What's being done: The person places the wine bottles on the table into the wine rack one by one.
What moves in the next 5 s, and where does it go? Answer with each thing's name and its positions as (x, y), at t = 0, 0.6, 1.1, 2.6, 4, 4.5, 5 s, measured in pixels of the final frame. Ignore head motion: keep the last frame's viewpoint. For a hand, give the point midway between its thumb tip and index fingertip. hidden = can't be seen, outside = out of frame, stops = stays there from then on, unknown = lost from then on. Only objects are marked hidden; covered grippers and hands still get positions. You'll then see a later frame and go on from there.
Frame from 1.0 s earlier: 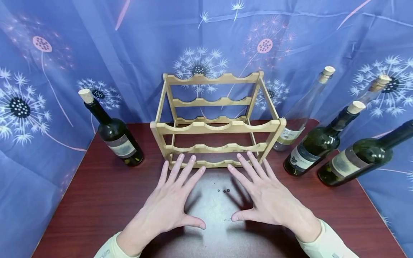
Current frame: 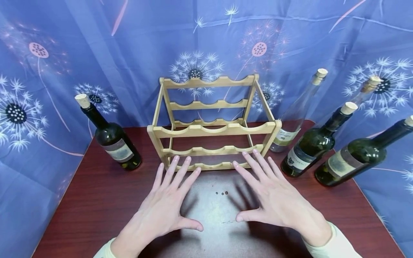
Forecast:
right hand: (239, 191) (251, 188) (264, 182) (322, 154) (312, 154) (312, 155) (309, 157)

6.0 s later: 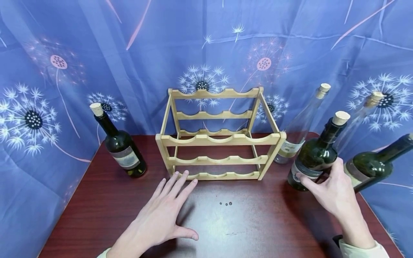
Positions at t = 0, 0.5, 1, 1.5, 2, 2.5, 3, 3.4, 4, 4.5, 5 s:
dark green wine bottle with blue and white label: (316, 156) (312, 155) (305, 157) (296, 159) (288, 162) (282, 162) (276, 160) (271, 158) (262, 158) (251, 164) (237, 173)
right hand: (314, 169) (311, 169) (307, 171) (301, 170) (294, 172) (293, 172) (291, 169) (287, 166) (280, 165) (273, 171) (264, 176)

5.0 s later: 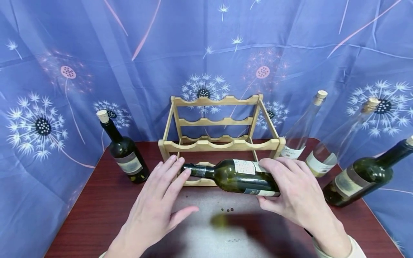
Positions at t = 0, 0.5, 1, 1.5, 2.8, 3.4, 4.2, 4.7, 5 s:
dark green wine bottle with blue and white label: (237, 176) (232, 185) (230, 190) (229, 191) (231, 181) (235, 173) (241, 165) (243, 157) (244, 147)
left hand: (196, 190) (204, 187) (203, 187) (202, 189) (196, 184) (197, 184) (204, 184) (212, 183) (215, 180)
right hand: (263, 180) (257, 187) (257, 191) (257, 192) (268, 179) (282, 170) (293, 159) stops

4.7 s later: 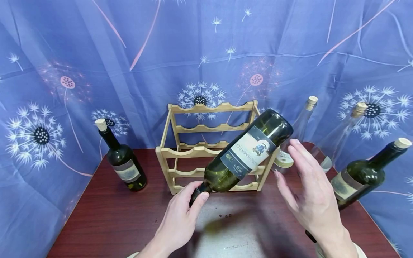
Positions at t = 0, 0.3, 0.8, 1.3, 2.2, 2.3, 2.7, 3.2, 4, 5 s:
dark green wine bottle with blue and white label: (239, 161) (239, 151) (241, 144) (242, 137) (250, 128) (251, 126) (254, 123) (252, 123) (247, 125) (247, 125)
left hand: (208, 187) (212, 184) (220, 184) (225, 179) (243, 171) (245, 170) (255, 165) (262, 160) (261, 152) (262, 152)
right hand: (286, 162) (285, 163) (278, 169) (280, 170) (281, 175) stops

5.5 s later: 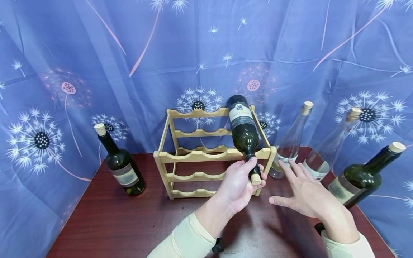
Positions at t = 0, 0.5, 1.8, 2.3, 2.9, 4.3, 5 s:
left hand: (261, 160) (261, 163) (237, 179) (227, 187) (205, 188) (188, 196) (192, 205)
right hand: (276, 178) (276, 178) (277, 176) (280, 171) (284, 165) (291, 151) (289, 154)

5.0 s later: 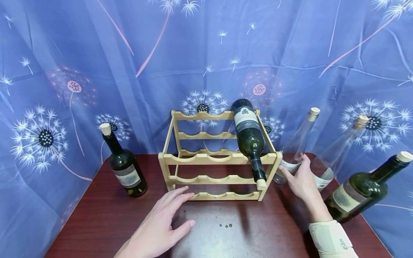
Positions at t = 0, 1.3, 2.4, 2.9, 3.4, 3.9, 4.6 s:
clear glass bottle with cork: (294, 150) (297, 153) (296, 163) (295, 172) (291, 180) (286, 189) (281, 198)
left hand: (196, 208) (203, 217) (200, 215) (199, 213) (197, 212) (194, 209) (192, 207)
right hand: (294, 159) (293, 164) (297, 175) (299, 187) (299, 194) (297, 199) (294, 206)

